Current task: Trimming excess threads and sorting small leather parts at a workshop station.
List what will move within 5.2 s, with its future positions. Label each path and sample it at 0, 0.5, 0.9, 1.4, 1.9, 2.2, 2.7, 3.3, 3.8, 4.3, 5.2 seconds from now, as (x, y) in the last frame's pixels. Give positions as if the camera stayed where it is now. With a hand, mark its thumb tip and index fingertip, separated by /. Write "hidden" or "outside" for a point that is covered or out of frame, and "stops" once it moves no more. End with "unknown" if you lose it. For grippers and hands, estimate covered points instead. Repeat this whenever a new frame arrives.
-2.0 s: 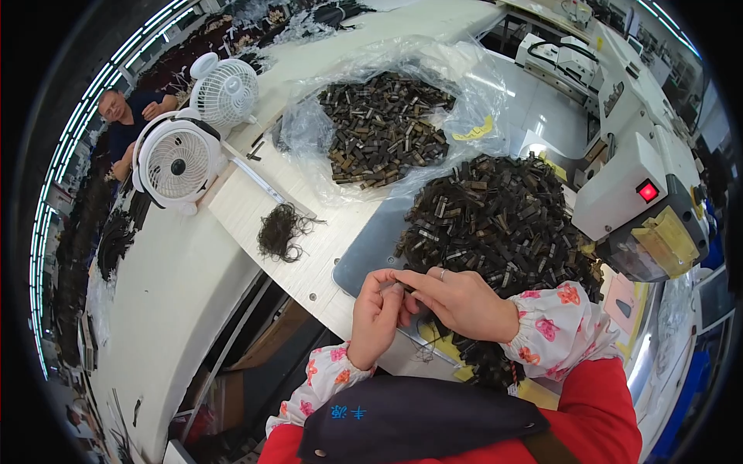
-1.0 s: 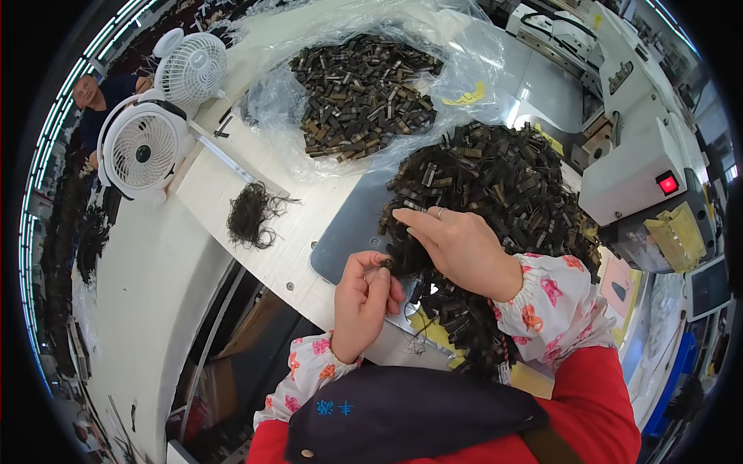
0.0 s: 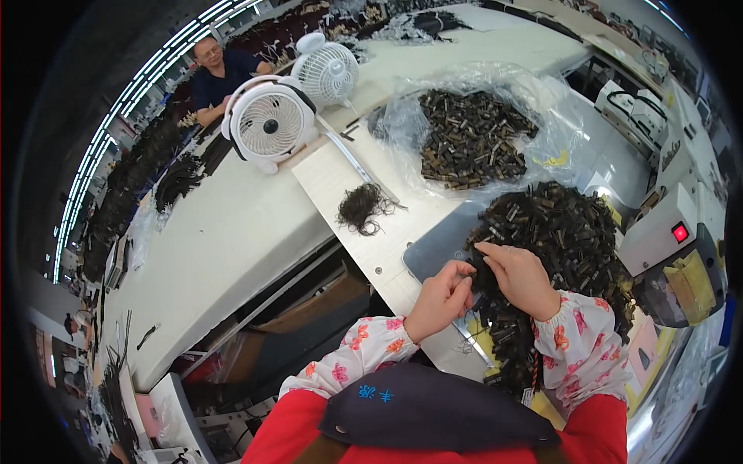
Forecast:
thread snips with orange braided cord: hidden (478, 258) (485, 285) (492, 257) (467, 288) (470, 257) (472, 256) (479, 271) (463, 265) (484, 277) (498, 252)
small dark leather loop: (467, 276) (469, 260) (466, 267) (461, 276) (442, 250) (451, 256) (456, 267) (467, 282) (454, 266) hidden hidden
left hand: (466, 278)/(470, 271) (468, 277)/(472, 270) (467, 294)/(469, 281) (453, 278)/(457, 276) (440, 256)/(442, 257) (448, 262)/(449, 263) (451, 270)/(454, 270) (466, 288)/(472, 290) (450, 272)/(456, 273) (468, 289)/(472, 287) (463, 294)/(470, 272)
right hand: (489, 259)/(482, 246) (486, 265)/(482, 251) (470, 298)/(466, 286) (477, 260)/(482, 257) (467, 292)/(468, 279) (473, 267)/(477, 247) (477, 267)/(477, 249) (470, 277)/(476, 262) (475, 274)/(474, 257) (473, 283)/(477, 269) (480, 254)/(477, 243)

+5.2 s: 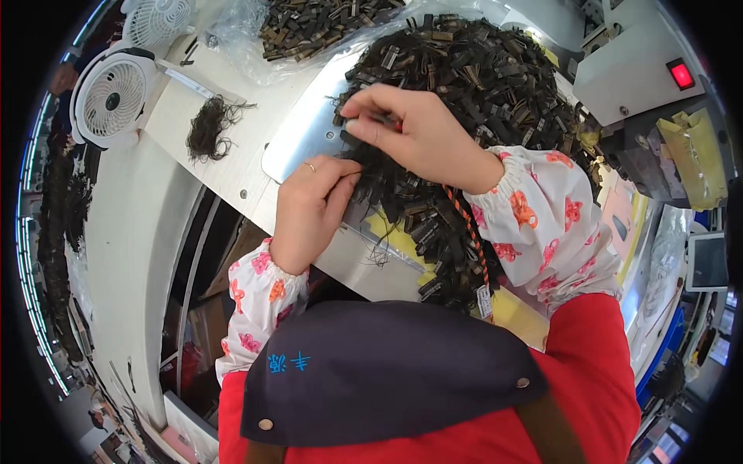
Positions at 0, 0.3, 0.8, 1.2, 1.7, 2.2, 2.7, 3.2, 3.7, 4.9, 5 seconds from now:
thread snips with orange braided cord: (382, 118) (361, 151) (370, 145) (383, 107) (368, 160) (353, 174) (330, 150) (330, 151) (372, 155) (333, 144) (333, 148)
small dark leather loop: hidden hidden hidden (319, 191) (336, 186) (299, 149) (318, 154) (324, 155) hidden (322, 153) (321, 154)
left hand: (353, 188)/(351, 157) (313, 153)/(319, 141) (330, 172)/(326, 154) (317, 190)/(310, 159) (328, 195)/(332, 186) (296, 156)/(307, 149) (312, 160)/(320, 160) (317, 162)/(323, 158) (335, 174)/(352, 174) (316, 161)/(340, 153) (317, 163)/(339, 157)
right hand: (353, 130)/(349, 115) (354, 169)/(357, 153) (349, 158)/(355, 153) (365, 118)/(360, 93) (358, 177)/(351, 158) (351, 193)/(341, 176) (362, 155)/(340, 136) (365, 157)/(341, 138) (349, 176)/(351, 158) (359, 149)/(346, 129) (364, 150)/(344, 131)

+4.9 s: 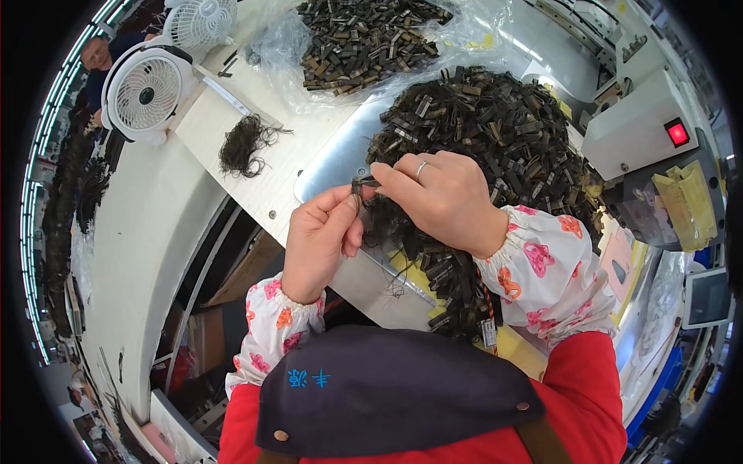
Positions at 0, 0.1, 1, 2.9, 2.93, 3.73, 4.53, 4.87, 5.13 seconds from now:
thread snips with orange braided cord: (369, 181) (368, 185) (403, 192) (480, 157) (478, 156) (462, 155) (438, 154) (433, 164) (440, 154)
small dark leather loop: (356, 187) (354, 188) (372, 203) hidden hidden hidden hidden hidden hidden
left hand: (350, 194)/(372, 190) (351, 196)/(371, 193) (367, 212)/(383, 210) (418, 154)/(417, 155) (418, 159)/(417, 159) (381, 128)/(384, 125) (395, 164)/(400, 151) (403, 173)/(408, 168) (397, 167)/(400, 160)
right hand: (392, 188)/(383, 169) (396, 189)/(381, 171) (384, 197)/(387, 182) (470, 139)/(443, 133) (473, 137)/(446, 130) (430, 152)/(426, 151) (406, 155)/(409, 142) (405, 166)/(408, 157) (404, 156)/(411, 154)

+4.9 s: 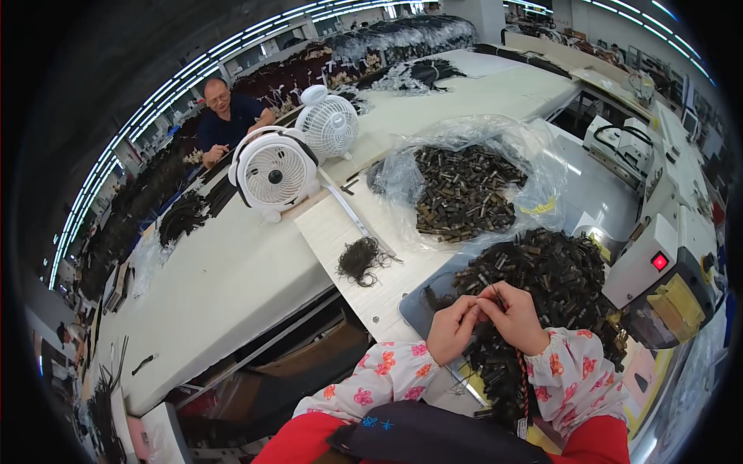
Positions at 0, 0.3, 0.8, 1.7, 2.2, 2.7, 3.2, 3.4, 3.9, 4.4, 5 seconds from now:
thread snips with orange braided cord: (500, 302) (506, 294) (455, 273) (461, 283) (459, 280) (473, 260) (474, 265) (463, 278) (461, 280) (474, 266) (474, 266)
left hand: (478, 306)/(482, 303) (476, 301)/(478, 297) (438, 276)/(443, 278) (448, 279)/(456, 285) (441, 271)/(449, 282) (450, 275)/(453, 282) (457, 282)/(455, 283) (447, 274)/(449, 280) (444, 270)/(450, 279) (458, 273)/(453, 278) (449, 275)/(448, 279)
right hand: (481, 301)/(484, 295) (482, 294)/(487, 293) (443, 275)/(444, 266) (449, 280)/(461, 274) (445, 276)/(456, 279) (453, 269)/(461, 287) (455, 264)/(458, 289) (448, 272)/(457, 280) (449, 272)/(460, 280) (456, 262)/(461, 285) (457, 263)/(458, 288)

